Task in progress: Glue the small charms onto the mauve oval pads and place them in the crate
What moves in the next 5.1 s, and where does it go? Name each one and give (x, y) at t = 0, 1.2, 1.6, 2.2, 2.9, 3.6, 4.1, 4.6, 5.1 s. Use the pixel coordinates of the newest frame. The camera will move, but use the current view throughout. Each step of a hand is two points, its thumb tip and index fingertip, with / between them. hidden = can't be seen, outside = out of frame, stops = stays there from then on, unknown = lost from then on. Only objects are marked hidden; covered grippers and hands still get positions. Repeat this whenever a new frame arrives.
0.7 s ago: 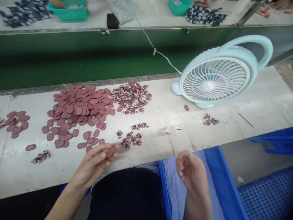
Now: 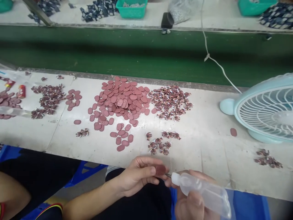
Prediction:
translucent glue bottle: (202, 193) (203, 199) (208, 159) stops
mauve oval pad: (159, 170) (159, 170) (155, 166) (144, 156) (154, 168) (155, 168) (175, 178) (199, 190) hidden
mauve oval pad: (130, 138) (130, 138) (130, 138) (130, 138) (130, 138) (130, 138) (130, 138) (135, 138) (136, 152)
small shiny charm: hidden (163, 146) (163, 146) (164, 149) (155, 171) (156, 167) (179, 179) (203, 194) hidden
left hand: (156, 169)/(160, 163) (157, 171)/(161, 164) (152, 166)/(157, 159) (142, 156)/(147, 150) (153, 176)/(153, 165) (154, 171)/(153, 173) (143, 164)/(147, 156) (133, 146)/(138, 141) (134, 156)/(142, 153)
right hand: (195, 188)/(196, 175) (174, 200)/(171, 178) (219, 159)/(207, 148) (166, 157)/(163, 149) (159, 176)/(161, 170) (158, 173)/(160, 170) (183, 182)/(185, 178) (202, 190)/(203, 191) (186, 177)/(188, 177)

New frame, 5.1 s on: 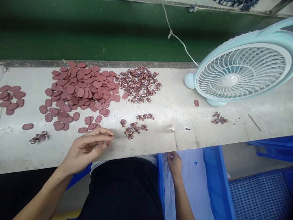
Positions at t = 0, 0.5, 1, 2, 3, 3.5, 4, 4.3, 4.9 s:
translucent glue bottle: (178, 128) (178, 128) (178, 128) (169, 153) (165, 159) (164, 162) (176, 132) (176, 128) (176, 128)
mauve oval pad: (108, 141) (101, 143) (124, 153) (127, 157) (127, 156) (127, 156) (122, 152) (114, 147) (113, 147)
left hand: (106, 144)/(113, 139) (100, 145)/(104, 137) (123, 155)/(128, 145) (130, 168)/(134, 151) (130, 161)/(135, 149) (129, 160)/(135, 149) (126, 155)/(129, 146) (117, 148)/(121, 140) (116, 148)/(121, 140)
right hand: (168, 151)/(169, 151) (175, 150)/(175, 155) (184, 126)/(174, 123) (163, 152)/(160, 142) unknown

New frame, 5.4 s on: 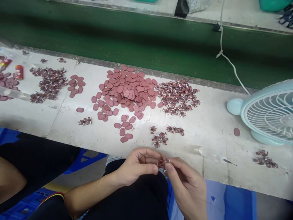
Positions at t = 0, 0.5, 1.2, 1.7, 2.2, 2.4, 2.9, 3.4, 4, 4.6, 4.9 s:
translucent glue bottle: (212, 155) (212, 155) (212, 155) (212, 155) (212, 155) (212, 155) (212, 155) (211, 151) (210, 189) (209, 190) (214, 192)
mauve oval pad: (161, 163) (162, 162) (184, 173) (219, 202) hidden hidden hidden hidden hidden hidden hidden
mauve oval pad: (132, 120) (132, 120) (132, 120) (131, 119) (137, 140) (139, 143) (135, 143) (163, 167) (165, 165) stops
small shiny charm: (166, 161) (168, 161) (193, 175) (228, 207) hidden hidden hidden hidden hidden hidden hidden
left hand: (160, 171)/(160, 158) (162, 168)/(159, 169) (148, 148)/(151, 142) (133, 122)/(133, 118) (136, 133)/(138, 133) (138, 138)/(135, 136) (134, 140)/(128, 139) (159, 168)/(163, 159) (163, 169)/(168, 158) stops
right hand: (165, 165)/(163, 158) (165, 163)/(163, 160) (196, 174)/(194, 169) (222, 205)/(224, 204) (188, 174)/(190, 173) (187, 173)/(189, 172) (204, 178)/(204, 181) (229, 154)/(213, 148) (196, 177)/(195, 168) (195, 179)/(195, 168) (202, 184)/(197, 168)

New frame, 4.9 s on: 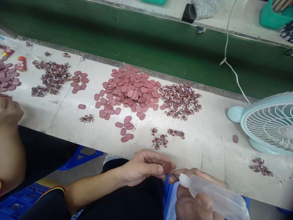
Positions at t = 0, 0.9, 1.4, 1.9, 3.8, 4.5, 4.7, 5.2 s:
translucent glue bottle: (214, 197) (210, 158) stops
mauve oval pad: (167, 167) (152, 153) (146, 151) (159, 162) (205, 194) hidden hidden hidden
mauve oval pad: hidden hidden hidden hidden hidden (133, 132) (135, 133) (150, 153)
small shiny charm: (164, 142) (164, 142) (165, 147) (165, 167) (208, 197) hidden hidden hidden
left hand: (165, 170)/(171, 161) (151, 157)/(154, 148) (146, 152)/(150, 145) (157, 170)/(161, 156) unknown
right hand: (204, 189)/(200, 173) (169, 157)/(167, 146) (172, 153)/(164, 145) (167, 170)/(167, 164) (207, 195)/(206, 193) (189, 172)/(192, 172) (191, 171)/(193, 171) (240, 196)/(204, 172)

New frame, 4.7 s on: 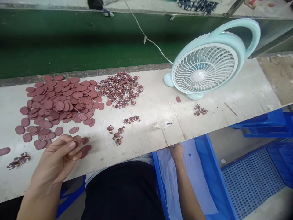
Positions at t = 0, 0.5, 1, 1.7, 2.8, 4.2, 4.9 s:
translucent glue bottle: (162, 125) (162, 125) (160, 134) (147, 154) (161, 127) (162, 124) (162, 124)
mauve oval pad: (76, 144) (100, 153) (121, 154) (119, 154) (112, 152) (108, 153) (111, 154)
small shiny charm: hidden (118, 141) (118, 141) (118, 141) (118, 141) (124, 154) (121, 149)
left hand: (81, 141)/(72, 142) (94, 155)/(98, 147) (118, 156)/(123, 148) (117, 158)/(125, 148) (109, 155)/(114, 146) (106, 160)/(109, 149) (109, 159)/(109, 160)
right hand: (169, 141)/(172, 140) (187, 140)/(165, 138) (161, 134)/(150, 130) (131, 152)/(135, 145) (165, 123)/(156, 120) (120, 159)/(115, 154) (113, 156)/(114, 152)

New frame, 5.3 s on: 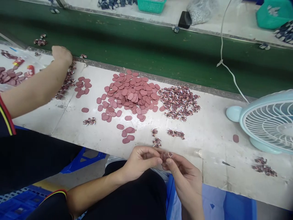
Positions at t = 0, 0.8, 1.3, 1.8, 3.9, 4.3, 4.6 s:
translucent glue bottle: (211, 158) (211, 158) (211, 158) (211, 158) hidden (212, 195) (217, 164)
mauve oval pad: (164, 158) (204, 188) hidden hidden hidden hidden hidden
mauve oval pad: (128, 118) (128, 123) (128, 126) (128, 125) (170, 168) (169, 166) (163, 160)
small shiny charm: (169, 156) (207, 192) hidden hidden hidden hidden hidden
left hand: (163, 161)/(162, 160) (131, 124)/(130, 116) (131, 120)/(131, 118) (132, 122)/(129, 118) (169, 172)/(170, 164) (168, 171)/(169, 162) (161, 163)/(162, 156)
right hand: (168, 161)/(168, 155) (208, 189)/(207, 189) (197, 176)/(200, 176) (201, 175)/(203, 176) unknown

